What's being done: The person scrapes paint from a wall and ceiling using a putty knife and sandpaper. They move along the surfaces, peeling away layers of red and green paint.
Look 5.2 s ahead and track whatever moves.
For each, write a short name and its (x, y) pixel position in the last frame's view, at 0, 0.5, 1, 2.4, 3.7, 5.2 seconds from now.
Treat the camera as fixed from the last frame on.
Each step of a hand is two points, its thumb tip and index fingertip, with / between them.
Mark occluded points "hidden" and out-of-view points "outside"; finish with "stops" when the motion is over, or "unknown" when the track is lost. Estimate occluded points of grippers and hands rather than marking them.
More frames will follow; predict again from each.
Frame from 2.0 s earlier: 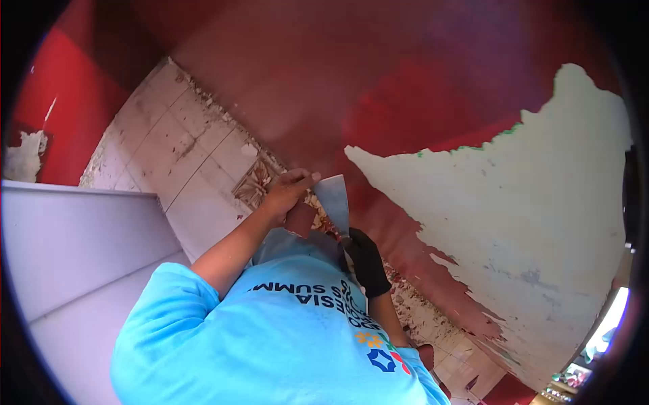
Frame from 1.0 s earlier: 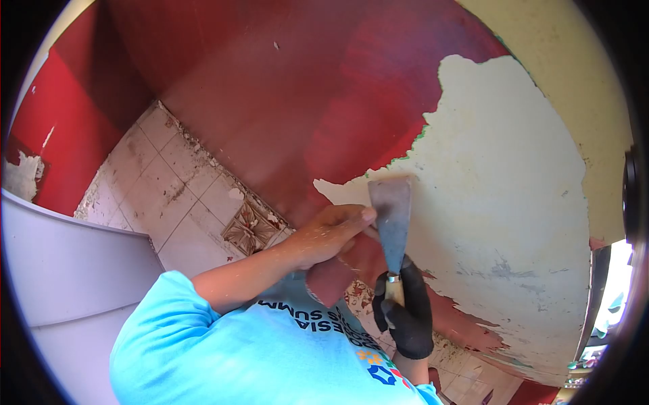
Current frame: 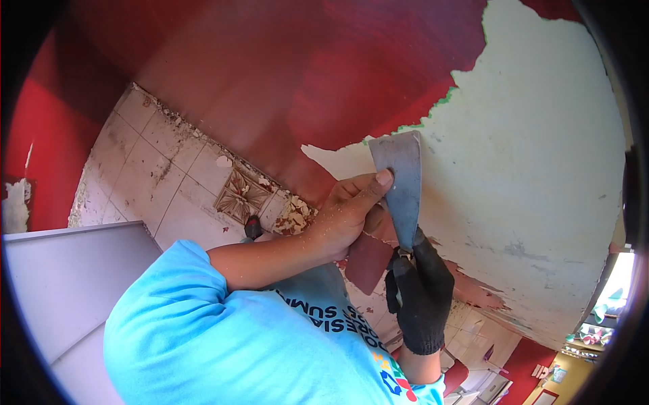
metal putty knife with wooden handle: (404, 208) (414, 213) (373, 164) (451, 207) (463, 211) (394, 216)
reddish-brown sandpaper piece: (368, 261) (379, 276) (359, 235) (404, 284) (387, 277) (349, 255)
left hand: (383, 166)/(400, 195) (389, 173)/(406, 202) (346, 134)/(383, 168) (427, 163)/(447, 209) (437, 161)/(454, 201) (368, 177)/(382, 204)
right hand: (405, 267)/(407, 233) (404, 276)/(415, 244) (389, 235)/(393, 194) (452, 297)/(476, 242) (461, 299)/(476, 257) (388, 270)/(391, 251)

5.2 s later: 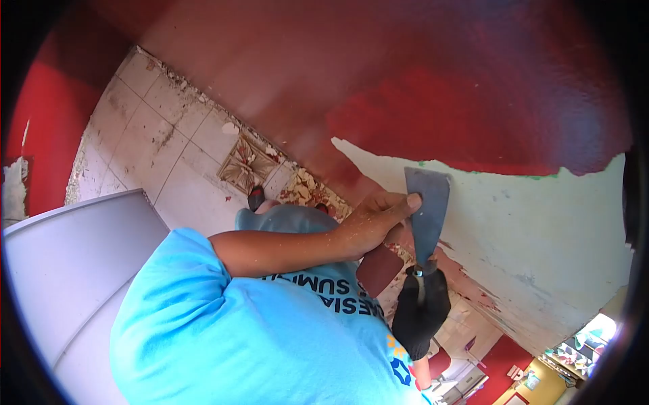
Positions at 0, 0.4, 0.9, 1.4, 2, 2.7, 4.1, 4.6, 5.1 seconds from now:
metal putty knife with wooden handle: (426, 233) (421, 223) (417, 226) (402, 217) (383, 205) (378, 197) (356, 186) (347, 182) (347, 181)
reddish-brown sandpaper piece: (378, 269) (383, 267) (382, 264) (369, 258) (358, 239) (352, 227) (330, 231) (325, 223) (324, 219)
left hand: (409, 192)/(416, 219) (413, 194)/(417, 223) (413, 194)/(416, 220) (390, 176)/(400, 203) (376, 171)/(382, 192) (367, 164)/(375, 178) (351, 169)/(353, 190) (342, 164)/(344, 185) (344, 164)/(342, 182)
right hand: (410, 282)/(417, 266) (409, 268)/(421, 254) (405, 271)/(416, 255) (391, 255)/(398, 244) (377, 240)/(385, 227) (374, 232)/(385, 215) (346, 216)/(351, 204) (341, 211)/(345, 200) (342, 205)/(345, 197)

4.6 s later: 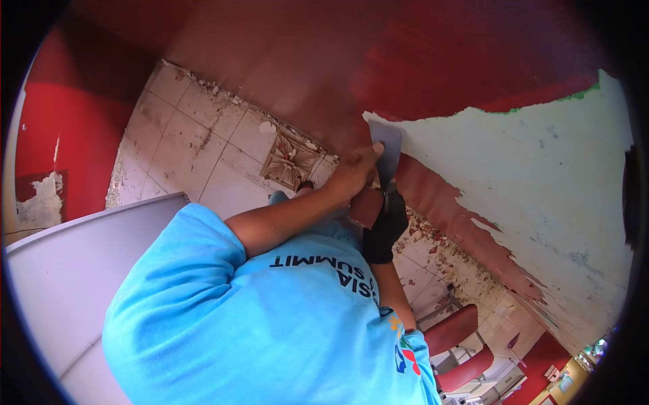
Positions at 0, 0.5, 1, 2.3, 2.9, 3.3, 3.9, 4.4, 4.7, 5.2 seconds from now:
metal putty knife with wooden handle: (386, 162) (386, 160) (383, 154) (401, 166) (415, 174) (415, 174) (422, 177) (427, 172) (430, 172) (415, 149)
reddish-brown sandpaper piece: (366, 207) (364, 202) (356, 198) (360, 205) (378, 214) (385, 220) (391, 227) (394, 223) (396, 223) (388, 213)
left hand: (379, 143)/(383, 165) (381, 142)/(380, 161) (378, 141)/(378, 157) (395, 145)/(396, 159) (405, 145)/(408, 164) (407, 148)/(412, 166) (413, 153)/(416, 176) (415, 144)/(421, 173) (416, 145)/(423, 175) (397, 126)/(413, 152)
right hand: (382, 193)/(386, 182) (383, 187)/(385, 179) (380, 174)/(373, 173) (386, 202)/(396, 187) (407, 208)/(416, 202) (405, 213)/(414, 205) (413, 219)/(425, 207) (420, 221)/(438, 202) (422, 220)/(436, 201) (420, 203)/(433, 180)

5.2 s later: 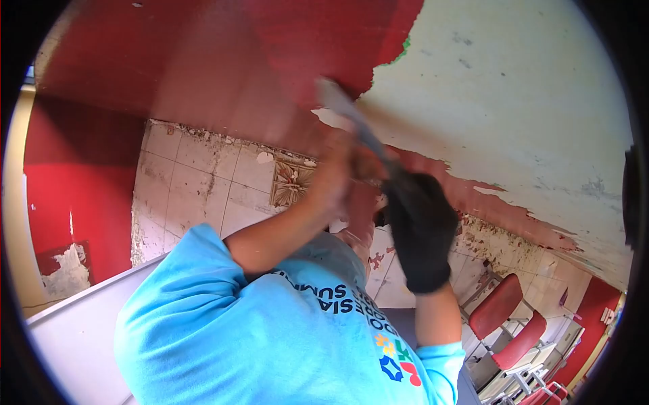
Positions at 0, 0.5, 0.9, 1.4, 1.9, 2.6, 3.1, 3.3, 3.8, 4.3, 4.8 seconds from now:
metal putty knife with wooden handle: (367, 137) (380, 155) (335, 128) (369, 176) (356, 210) (333, 246) (397, 275) (403, 284) (431, 256) (503, 234) (527, 258)
reddish-brown sandpaper piece: (362, 208) (348, 209) (332, 187) (344, 196) (305, 208) (283, 245) (325, 279) (340, 297) (380, 265) (472, 276) (507, 276)
left hand: (342, 120)/(372, 140) (365, 133)/(372, 156) (313, 113)/(332, 133) (335, 141)/(355, 151) (317, 164)/(324, 167) (309, 212)/(311, 215) (347, 244)/(346, 244) (368, 266)/(370, 262) (409, 223)/(410, 224) (512, 237)/(497, 223) (527, 230)/(514, 233)
right hand: (390, 189)/(392, 161) (384, 189)/(388, 181) (356, 172)/(358, 155) (374, 213)/(382, 193) (367, 244)/(373, 222) (352, 275)/(357, 255) (400, 305)/(407, 287) (405, 316)/(409, 295) (430, 299)/(436, 271) (506, 273)/(505, 250) (532, 252)/(524, 267)

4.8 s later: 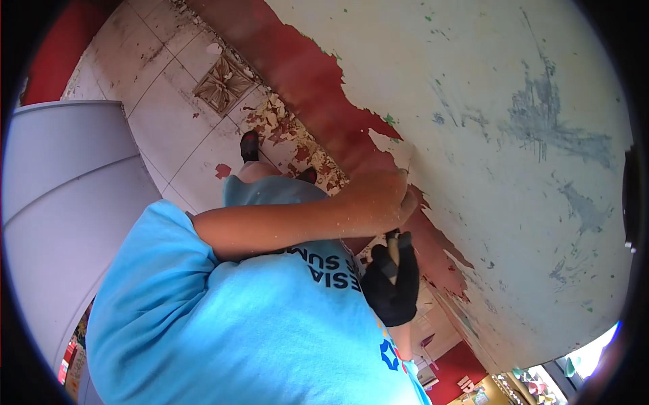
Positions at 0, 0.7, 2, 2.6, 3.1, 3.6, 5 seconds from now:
metal putty knife with wooden handle: (396, 235) (424, 209) (405, 197) (398, 176) (409, 182) (389, 166) (376, 185)
reddish-brown sandpaper piece: (359, 243) (366, 262) (356, 240) (354, 230) hidden hidden (331, 222)
left hand: (411, 199)/(392, 195) (432, 215)/(410, 207) (417, 184)/(397, 191) (404, 171)/(387, 178) (411, 212)/(393, 201) (403, 194)/(383, 186) (384, 159)/(368, 173)
right hand: (407, 233)/(387, 241) (444, 247)/(428, 230) (425, 219)/(410, 210) (428, 207)/(405, 192) (401, 247)/(403, 225) (392, 232)/(388, 210) (398, 195)/(381, 182)

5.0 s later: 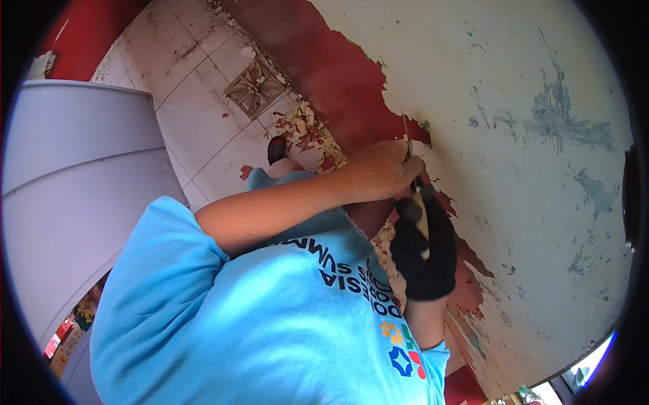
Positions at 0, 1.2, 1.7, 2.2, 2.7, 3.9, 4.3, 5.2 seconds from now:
metal putty knife with wooden handle: (415, 182) (408, 135) (398, 129) (394, 133) (391, 130) (362, 137) (354, 116) (366, 104)
reddish-brown sandpaper piece: (369, 217) (378, 209) (381, 197) (367, 208) (374, 197) (323, 168) (296, 109) hidden
left hand: (422, 159)/(405, 173) (414, 148)/(399, 149) (410, 140)/(393, 147) (401, 153)/(389, 142) (399, 147)/(387, 151) (371, 138)/(362, 134) (361, 106)/(354, 116) (363, 97)/(361, 110)
right hand: (435, 192)/(421, 177) (409, 194)/(408, 166) (402, 172)/(397, 149) (389, 162)/(381, 161) (400, 160)/(395, 157) (358, 156)/(354, 147) (356, 126)/(349, 111) (347, 93)/(361, 90)

